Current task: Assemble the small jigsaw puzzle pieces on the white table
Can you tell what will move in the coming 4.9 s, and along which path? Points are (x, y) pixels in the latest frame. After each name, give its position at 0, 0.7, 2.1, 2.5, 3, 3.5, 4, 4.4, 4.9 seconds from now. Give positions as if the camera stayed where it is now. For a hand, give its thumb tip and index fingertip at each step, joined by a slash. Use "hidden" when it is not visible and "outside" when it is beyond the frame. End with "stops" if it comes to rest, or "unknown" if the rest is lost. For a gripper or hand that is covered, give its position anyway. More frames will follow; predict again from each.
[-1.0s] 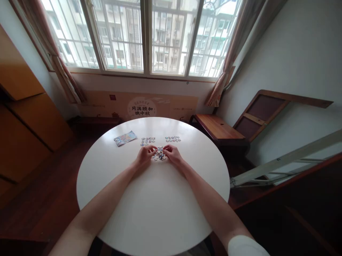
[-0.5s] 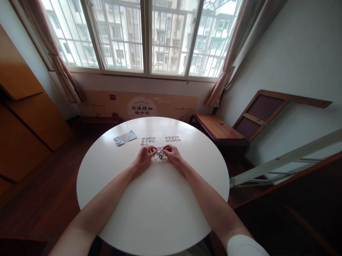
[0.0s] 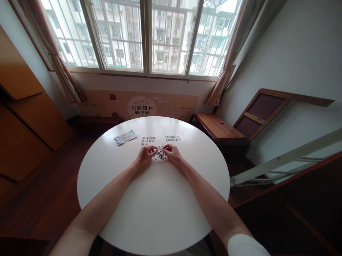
left hand: (158, 150)/(158, 150) (157, 150)/(158, 150) (157, 151)/(159, 149) (158, 151)/(159, 149) (157, 150)/(158, 149) (157, 150)/(158, 149) (157, 151)/(158, 149) (158, 151)/(158, 149) (150, 145)/(150, 145)

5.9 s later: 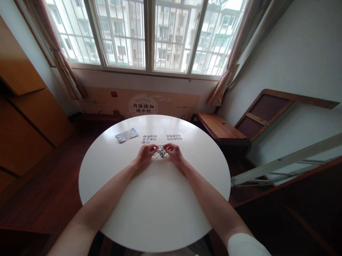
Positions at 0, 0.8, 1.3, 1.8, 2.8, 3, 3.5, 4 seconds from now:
small jigsaw piece: (161, 146) (175, 142) (172, 144) (169, 143) stops
right hand: (164, 149)/(162, 148) (177, 144)/(175, 143) (173, 147)/(171, 148) (170, 147)/(168, 145) (169, 147)/(168, 144) (170, 146)/(167, 142) (169, 151)/(169, 149) (170, 150)/(170, 150)

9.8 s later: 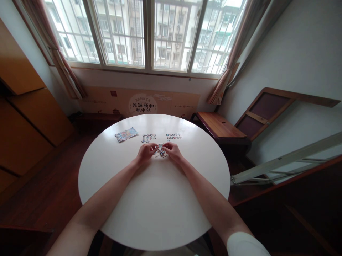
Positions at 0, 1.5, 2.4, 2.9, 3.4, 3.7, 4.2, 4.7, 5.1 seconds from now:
small jigsaw piece: (161, 145) (161, 146) (161, 146) (161, 146) (161, 146) (161, 146) (161, 145) (161, 146) (169, 142)
right hand: (162, 148)/(162, 147) (162, 148)/(162, 148) (162, 148)/(162, 148) (162, 148)/(162, 148) (161, 148)/(162, 148) (162, 149)/(162, 148) (162, 148)/(162, 148) (162, 147)/(162, 148) (168, 143)/(168, 144)

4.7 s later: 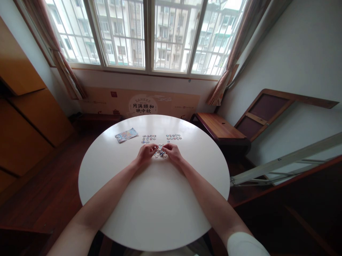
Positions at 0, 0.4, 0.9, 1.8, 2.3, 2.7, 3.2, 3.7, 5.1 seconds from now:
small jigsaw piece: (161, 146) (169, 143) (177, 143) (172, 143) (172, 142) (172, 142) hidden hidden (173, 142)
left hand: (158, 148)/(159, 147) (158, 148)/(157, 147) (156, 146)/(154, 152) stops
right hand: (162, 148)/(162, 149) (168, 144)/(168, 145) (178, 145)/(178, 146) (170, 148)/(171, 144) (170, 148)/(172, 144) (170, 148)/(171, 143) (168, 148)/(164, 145) (166, 150)/(163, 147) (169, 148)/(169, 149)

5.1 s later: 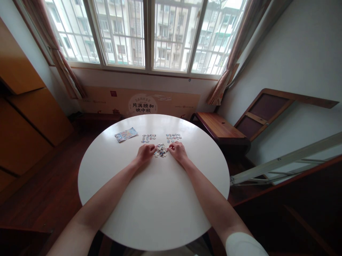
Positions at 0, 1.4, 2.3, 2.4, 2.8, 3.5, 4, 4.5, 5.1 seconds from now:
left hand: (157, 146)/(153, 153) (161, 152)/(162, 150) (160, 150)/(159, 148) stops
right hand: (169, 148)/(169, 148) (162, 148)/(162, 148) stops

